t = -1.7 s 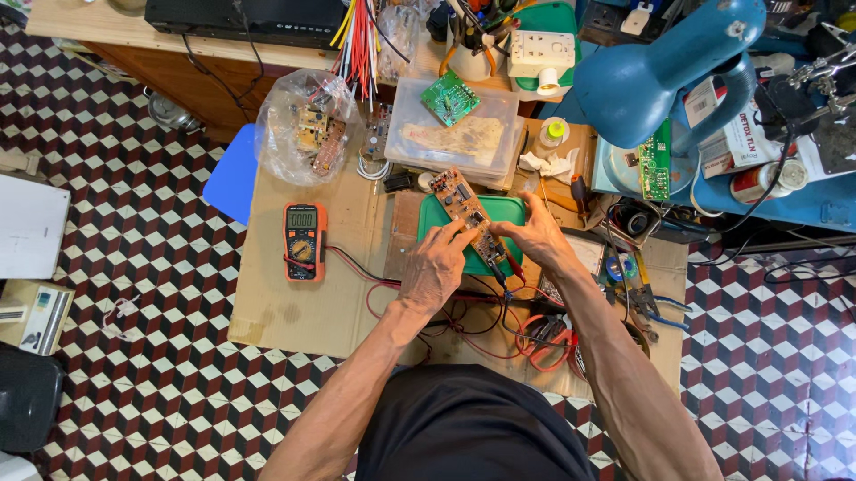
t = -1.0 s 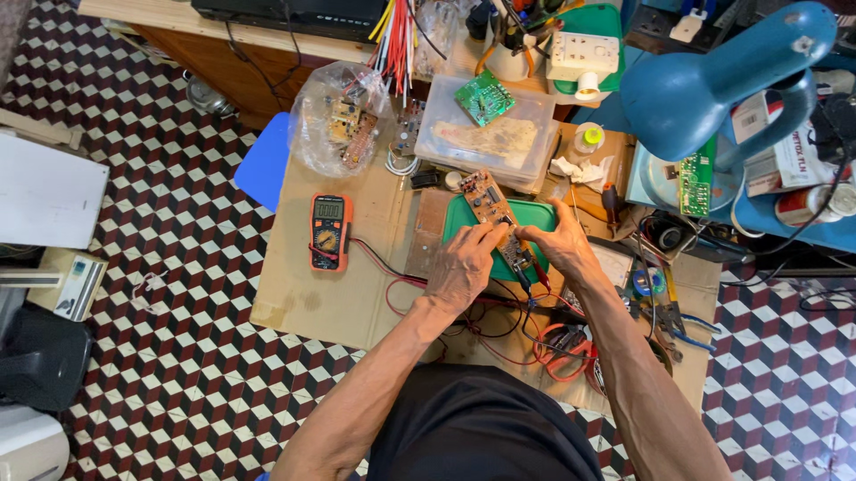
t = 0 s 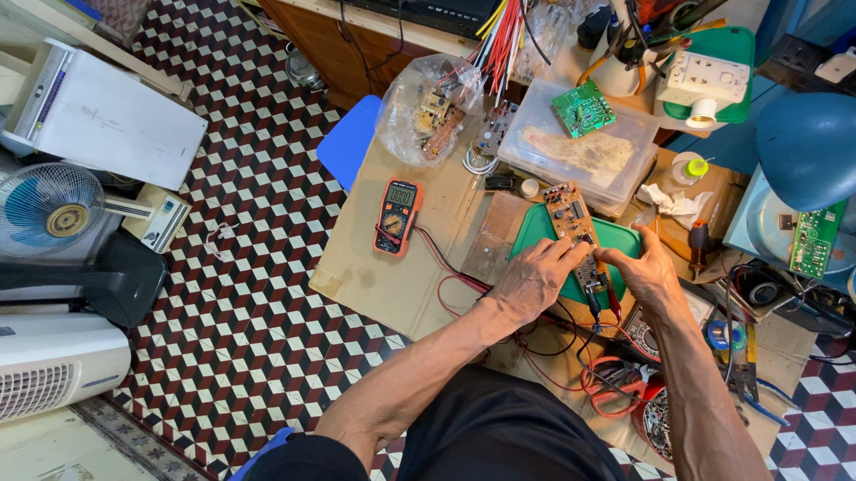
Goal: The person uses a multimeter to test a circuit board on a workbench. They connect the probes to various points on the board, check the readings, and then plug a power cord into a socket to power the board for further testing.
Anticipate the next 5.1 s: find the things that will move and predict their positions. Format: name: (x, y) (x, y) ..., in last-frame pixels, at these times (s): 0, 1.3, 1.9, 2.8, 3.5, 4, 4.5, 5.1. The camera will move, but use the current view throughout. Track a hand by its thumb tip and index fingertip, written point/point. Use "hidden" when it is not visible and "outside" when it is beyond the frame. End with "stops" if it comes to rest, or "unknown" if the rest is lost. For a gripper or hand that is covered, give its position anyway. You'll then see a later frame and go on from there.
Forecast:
long orange and green circuit board: (576, 237) (578, 238) (582, 241) (593, 248) (611, 226) stops
black power strip: (811, 65) (811, 65) (811, 65) (811, 65) (811, 65) (850, 97) (851, 103) outside
left hand: (562, 268)/(585, 242) (566, 270)/(594, 244) (577, 275)/(606, 247) (631, 261)/(618, 257) (781, 83)/(776, 73) outside outside/(855, 67) outside
right hand: (597, 256)/(635, 228) (607, 258)/(629, 236) (613, 260)/(656, 233) outside outside outside outside outside

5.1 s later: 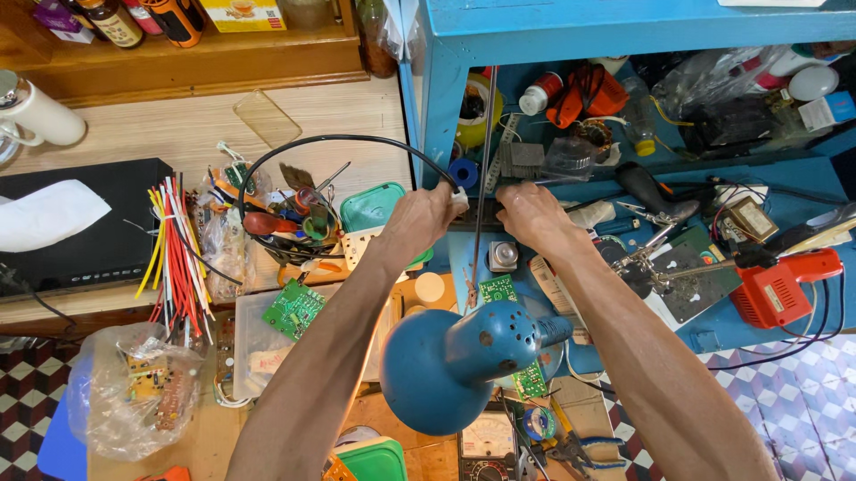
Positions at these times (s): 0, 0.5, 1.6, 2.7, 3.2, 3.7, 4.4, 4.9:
white socket box with black cord and plug: (361, 247) (361, 247) (361, 247) (356, 307) (311, 282) (283, 353) (334, 363) (316, 387)
black power strip: (479, 214) (476, 212) (463, 211) (445, 214) stops
left hand: (461, 206)/(442, 203) (458, 206)/(438, 207) (308, 138)/(319, 136) outside outside unknown
right hand: (500, 217)/(505, 206) (502, 214)/(506, 195) (517, 230)/(523, 195) outside (368, 318)/(383, 289) (387, 292)/(390, 286) outside (395, 462)/(384, 439)

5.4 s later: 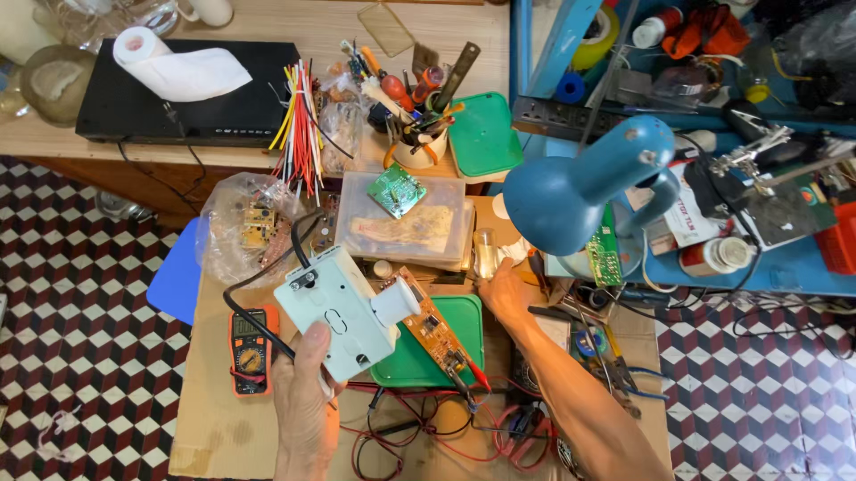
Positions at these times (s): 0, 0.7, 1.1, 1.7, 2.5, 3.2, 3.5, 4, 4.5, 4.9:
white socket box with black cord and plug: (337, 314) (353, 309) (339, 328) (333, 351) (331, 347) (333, 341) (327, 347) (511, 399) outside outside
small bottle with yellow cap: (486, 255) (486, 240) (491, 211) (491, 215) (492, 211) (486, 218) (488, 223) stops
left hand: (315, 329)/(333, 330) (332, 312)/(352, 313) (320, 330)/(335, 325) (314, 356)/(326, 339) (312, 349)/(321, 333) (314, 347)/(324, 336) (307, 361)/(314, 341) (482, 439)/(471, 374) outside outside
right hand: (482, 279)/(503, 269) (502, 217)/(484, 233) (513, 223)/(521, 215) (506, 226)/(506, 203) (484, 205)/(499, 213) (476, 226)/(496, 207) (480, 235)/(505, 206) (689, 404)/(661, 361) outside outside

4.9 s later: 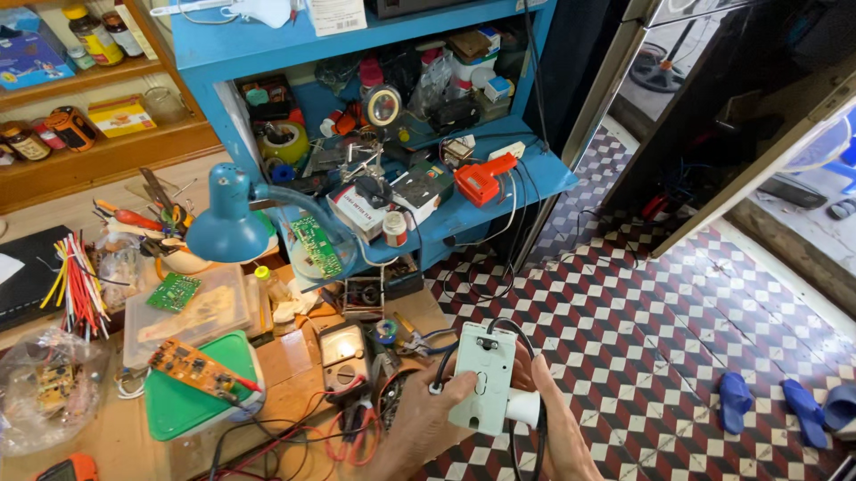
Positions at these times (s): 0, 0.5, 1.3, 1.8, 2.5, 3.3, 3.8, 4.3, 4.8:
white socket box with black cord and plug: (483, 379) (555, 293) (474, 111) (412, 62) (408, 80) hidden hidden hidden hidden
left hand: (470, 377)/(475, 371) (524, 305)/(533, 318) (481, 128)/(460, 143) (474, 107)/(446, 117) (433, 221)/(429, 222) outside outside outside (115, 447)/(150, 440)
right hand: (544, 356)/(514, 356) (615, 289)/(551, 277) (493, 133)/(485, 139) (416, 65)/(417, 69) (434, 125)/(427, 119) outside outside (224, 402)/(237, 387) (198, 401)/(214, 385)

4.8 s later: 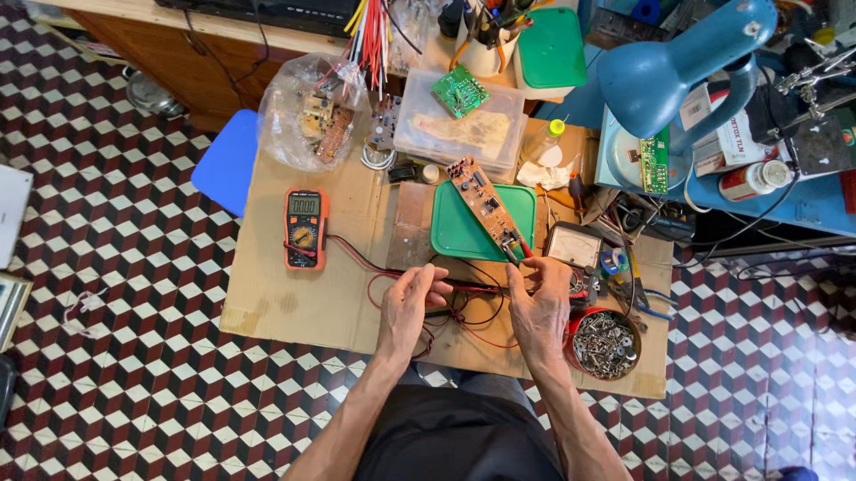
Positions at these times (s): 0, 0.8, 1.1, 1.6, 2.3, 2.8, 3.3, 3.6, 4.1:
long orange and green circuit board: (484, 204) (489, 210) (491, 209) (487, 211) (497, 195) (510, 205) (494, 208) (481, 211) (483, 214)
left hand: (427, 267)/(445, 274) (472, 235)/(474, 234) (481, 232)/(482, 239) (491, 229)/(489, 239) (504, 226)/(500, 233) (492, 214)/(502, 214) (484, 220)/(489, 220) (471, 219)/(473, 219) (471, 225)/(470, 223)
right hand: (512, 270)/(531, 263) (512, 274)/(544, 257) (515, 274)/(545, 259) (516, 274)/(548, 260) (508, 244)/(524, 220) (539, 240)/(517, 232) (538, 240)/(512, 243) (509, 276)/(531, 263) (505, 275)/(526, 265)

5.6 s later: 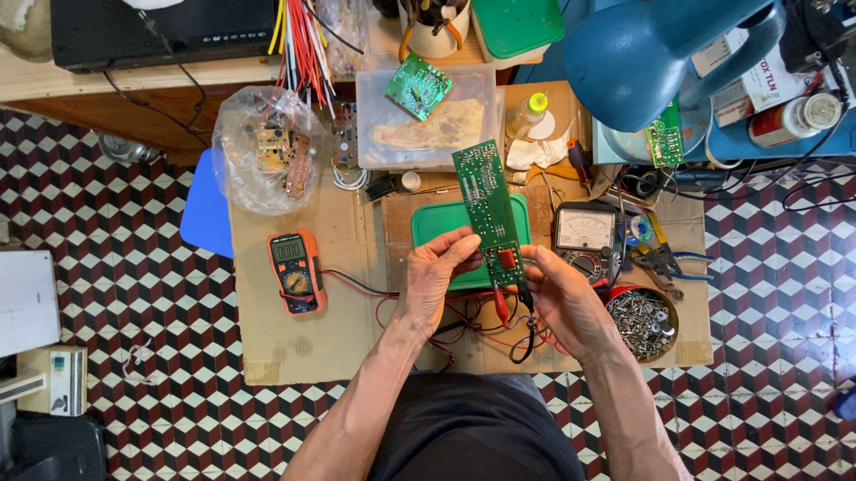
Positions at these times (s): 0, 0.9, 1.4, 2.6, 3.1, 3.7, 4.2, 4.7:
long orange and green circuit board: (488, 214) (475, 225) (486, 231) stops
red and black test leads: (468, 318) (468, 318) (468, 318) (468, 318) (440, 320) (445, 321) (454, 331) (473, 317)
left hand: (470, 241)/(476, 230) (463, 243)/(465, 233) (445, 262)/(450, 250) (395, 328)/(384, 330) (382, 311)/(383, 292) (378, 320)/(374, 311) (437, 320)/(427, 294) (441, 330)/(437, 352)
right hand: (544, 253)/(513, 253) (533, 278)/(548, 258) (560, 292)/(574, 275) (461, 404)/(466, 387) (431, 402)/(437, 389) (431, 368)/(434, 362) (487, 393)/(488, 385) (570, 309)/(568, 300)

